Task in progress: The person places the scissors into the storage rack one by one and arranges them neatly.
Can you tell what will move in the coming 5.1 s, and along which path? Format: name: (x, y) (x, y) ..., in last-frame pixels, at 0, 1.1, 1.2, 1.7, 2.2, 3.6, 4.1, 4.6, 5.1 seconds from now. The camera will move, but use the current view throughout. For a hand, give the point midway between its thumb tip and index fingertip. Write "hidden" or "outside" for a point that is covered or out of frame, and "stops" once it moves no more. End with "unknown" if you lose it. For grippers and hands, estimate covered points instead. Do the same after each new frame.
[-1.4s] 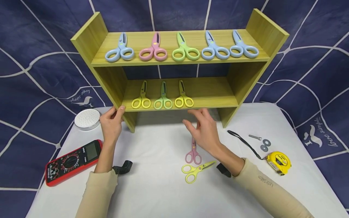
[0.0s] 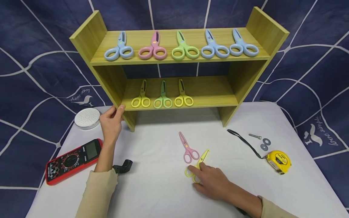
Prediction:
yellow scissors: (198, 165) (211, 128) (211, 124) (206, 103) (202, 94) stops
pink scissors: (188, 149) (188, 149) (188, 149) (188, 149) (188, 149) (187, 149) (186, 149) (189, 150) (218, 123)
right hand: (190, 179) (209, 140) (210, 135) (209, 109) (205, 100) (186, 163) (182, 161) (186, 163) (211, 135)

